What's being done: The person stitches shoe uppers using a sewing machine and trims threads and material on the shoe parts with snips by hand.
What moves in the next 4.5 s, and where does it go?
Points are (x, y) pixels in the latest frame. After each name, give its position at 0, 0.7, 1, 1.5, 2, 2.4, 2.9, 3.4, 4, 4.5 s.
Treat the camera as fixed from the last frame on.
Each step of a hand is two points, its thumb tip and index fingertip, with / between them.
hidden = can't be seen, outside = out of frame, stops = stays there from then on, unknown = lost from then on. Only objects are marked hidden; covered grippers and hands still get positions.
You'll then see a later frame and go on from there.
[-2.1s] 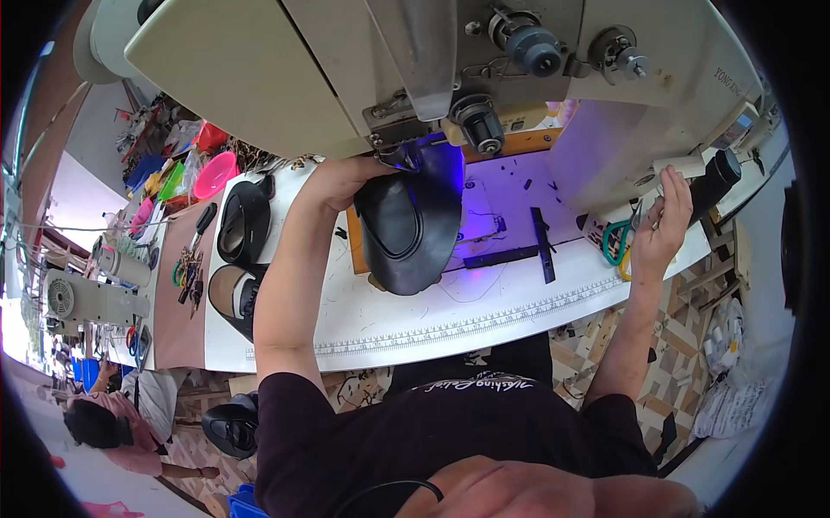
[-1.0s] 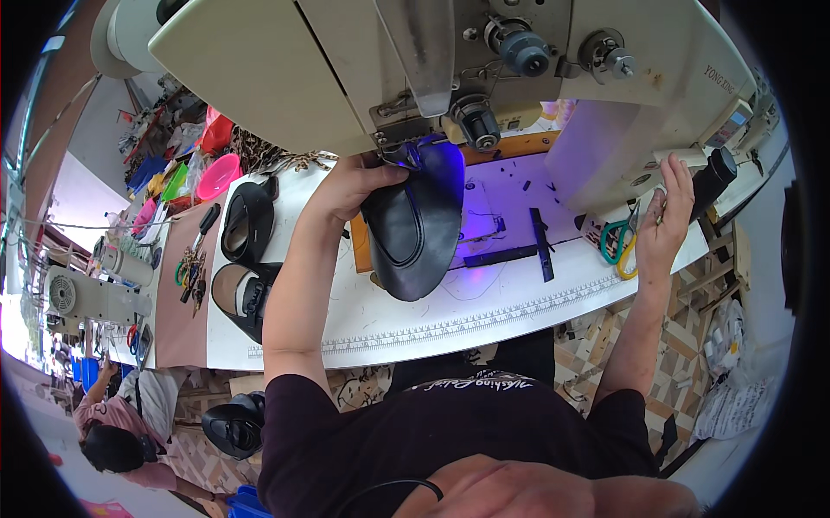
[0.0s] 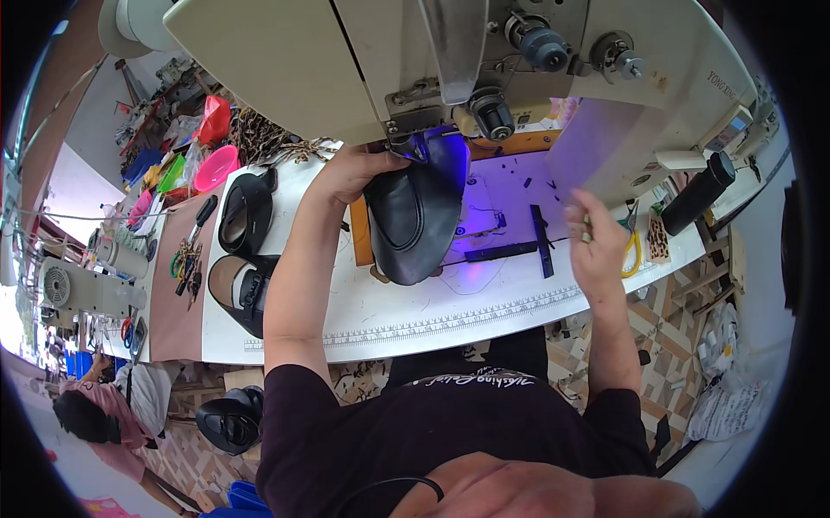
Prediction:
black leather shoe upper: (415, 210) (367, 276) (349, 279) (339, 282) (342, 289) (342, 291) (223, 310) (204, 319) stops
green-handled thread snips: (585, 229) (383, 253) (360, 263) (328, 353) (331, 329) (340, 324) (364, 322) (357, 340) (341, 349) (340, 345)
left hand: (407, 164)/(416, 126) (336, 264)/(337, 229) (304, 293)/(299, 256) (301, 335)/(300, 315) (309, 348)/(300, 320) (312, 352)/(298, 312) (230, 386)/(197, 371) (206, 370)/(179, 363) (247, 441)/(246, 439) (236, 440)/(230, 438)
right hand: (569, 218)/(573, 192) (392, 264)/(395, 243) (356, 287)/(359, 256) (335, 354)/(325, 336) (338, 338)/(337, 325) (346, 332)/(344, 321) (370, 330)/(365, 314) (357, 345)/(357, 327) (340, 355)/(340, 341) (345, 348)/(342, 337)

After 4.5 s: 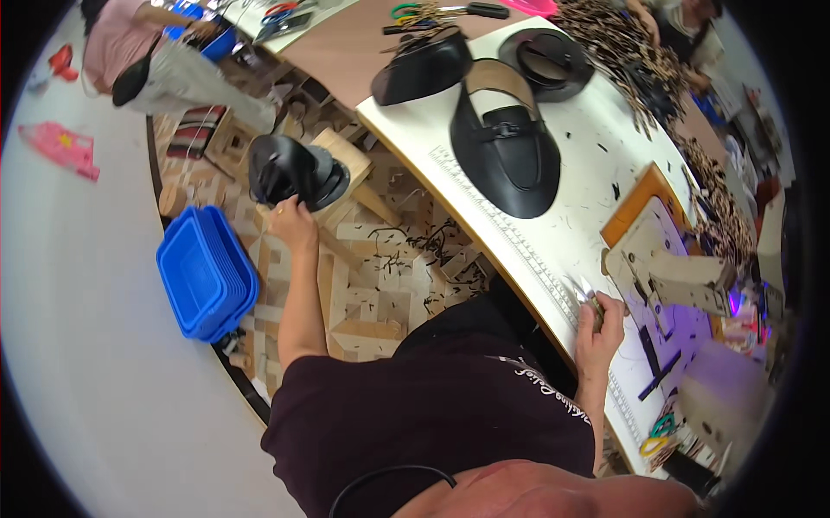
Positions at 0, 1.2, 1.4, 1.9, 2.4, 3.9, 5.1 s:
black leather shoe upper: (421, 69) (316, 54) (272, 135) (283, 160) hidden hidden hidden
black leather shoe upper: (280, 168) (637, 205) stops
black leather shoe upper: hidden hidden hidden hidden (285, 159) (633, 338) (643, 325)
green-handled thread snips: (586, 299) (597, 304) (589, 299) (585, 297) (595, 294) (657, 450) hidden
left hand: (303, 205)/(299, 197) (327, 102)/(320, 91) (294, 179)/(293, 175) (297, 198)/(300, 198) (328, 157)/(314, 142) (611, 439)/(623, 426) (631, 419)/(640, 403)
right hand: (589, 308)/(598, 299) (595, 312)/(604, 301) (586, 304)/(595, 294) (584, 301)/(594, 291) (595, 301)/(606, 291) (666, 440)/(669, 439) (685, 480)/(687, 472)

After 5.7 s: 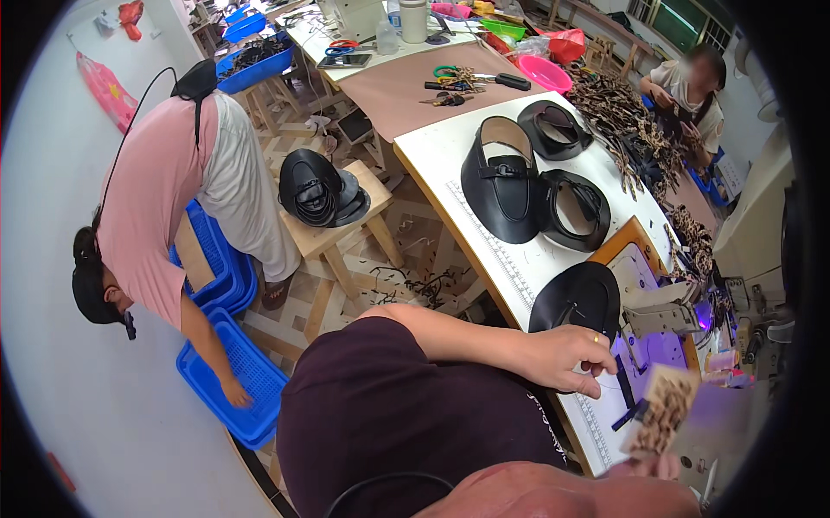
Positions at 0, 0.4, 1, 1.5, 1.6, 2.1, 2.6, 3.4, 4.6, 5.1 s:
leopard-print card: (661, 412) (461, 165) (280, 194) (281, 197) (285, 195) (308, 184) (303, 189) (417, 150) (668, 425) (663, 451)
left hand: (589, 396)/(602, 372) (457, 179)/(462, 174) (286, 194)/(286, 197) (289, 195)/(291, 197) (292, 194)/(294, 196) (315, 184)/(315, 186) (312, 189)/(311, 190) (422, 159)/(421, 158) (595, 372)/(595, 366) (596, 355)/(596, 349)
right hand: (652, 466)/(665, 459) (597, 353)/(607, 335) (603, 368)/(606, 357) (614, 374)/(620, 362) (614, 374)/(619, 362) (612, 372)/(614, 363) (604, 368)/(606, 358) (595, 370)/(596, 360) (655, 428)/(660, 426) (657, 457)/(654, 462)

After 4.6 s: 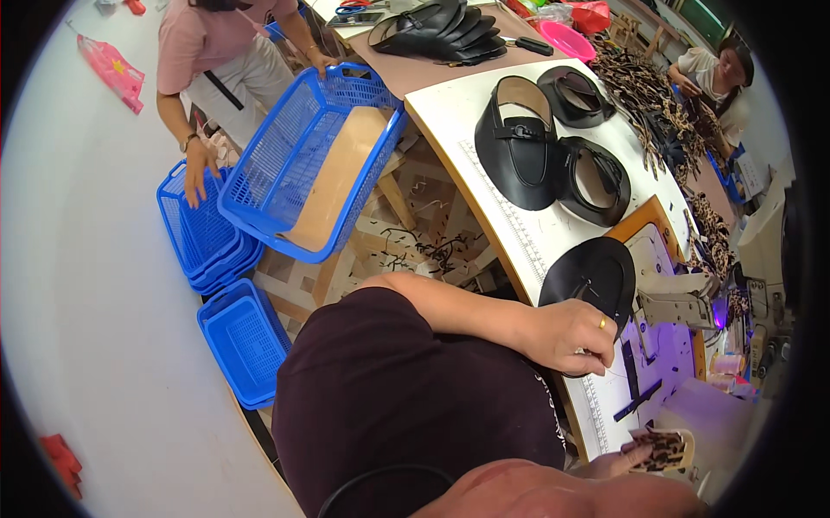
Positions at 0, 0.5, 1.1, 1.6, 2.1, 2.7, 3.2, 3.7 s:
leopard-print card: (661, 451) (647, 475) (642, 464) hidden hidden hidden hidden hidden
left hand: (598, 374)/(599, 367) (603, 352)/(603, 345) (600, 344)/(600, 339) (590, 338)/(589, 333) (582, 335)/(581, 331) (579, 332)/(578, 328) (574, 328)/(573, 323) (582, 332)/(577, 328)
right hand: (647, 451)/(652, 449) (640, 482)/(634, 485) (643, 478)/(636, 477) (645, 476)/(644, 476) (642, 472)/(635, 472) (635, 484)/(639, 482) (638, 451)/(640, 447) (641, 438)/(639, 433)

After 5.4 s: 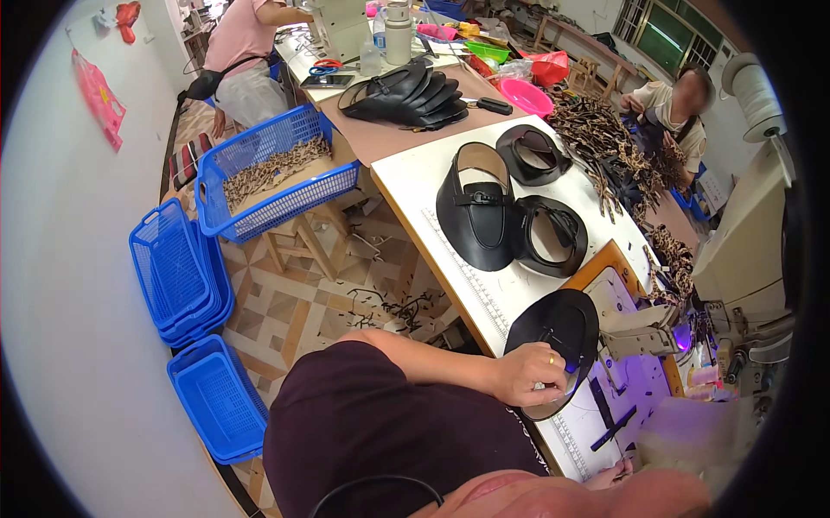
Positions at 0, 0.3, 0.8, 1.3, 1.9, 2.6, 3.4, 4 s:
right hand: (623, 464)/(624, 461) (623, 464)/(626, 459) (626, 460)/(628, 456) (627, 458)/(629, 455) (627, 456)/(628, 452) (627, 456)/(629, 452) (630, 451)/(632, 448) (634, 447)/(637, 443)

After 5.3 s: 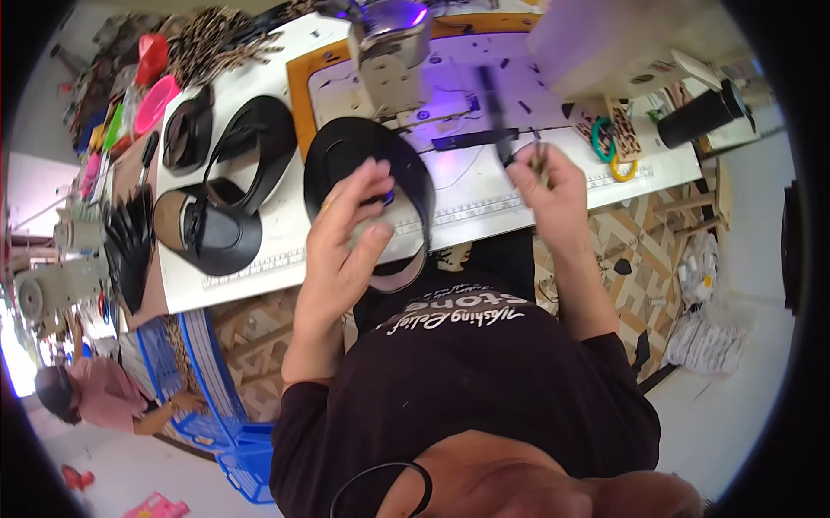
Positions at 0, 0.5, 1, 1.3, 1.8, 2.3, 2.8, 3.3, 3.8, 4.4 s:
black leather shoe upper: (368, 194) (368, 194) (368, 193) (368, 197) (368, 195) (369, 105) (392, 75) (390, 73) (394, 73) (391, 64)
green-handled thread snips: (538, 161) (440, 150) (408, 158) (411, 168) (411, 165) (447, 14) outside outside outside (562, 0)
left hand: (391, 224)/(371, 164) (284, 201)/(282, 175) (339, 205)/(335, 193) (348, 216)/(344, 202) (349, 228)/(341, 207) (310, 106)/(319, 60) (346, 4)/outside outside stops
right hand: (508, 168)/(512, 165) (415, 168)/(418, 159) (382, 178)/(380, 151) (386, 192)/(381, 166) (382, 190)/(375, 162) (391, 32)/(390, 4) outside outside outside outside

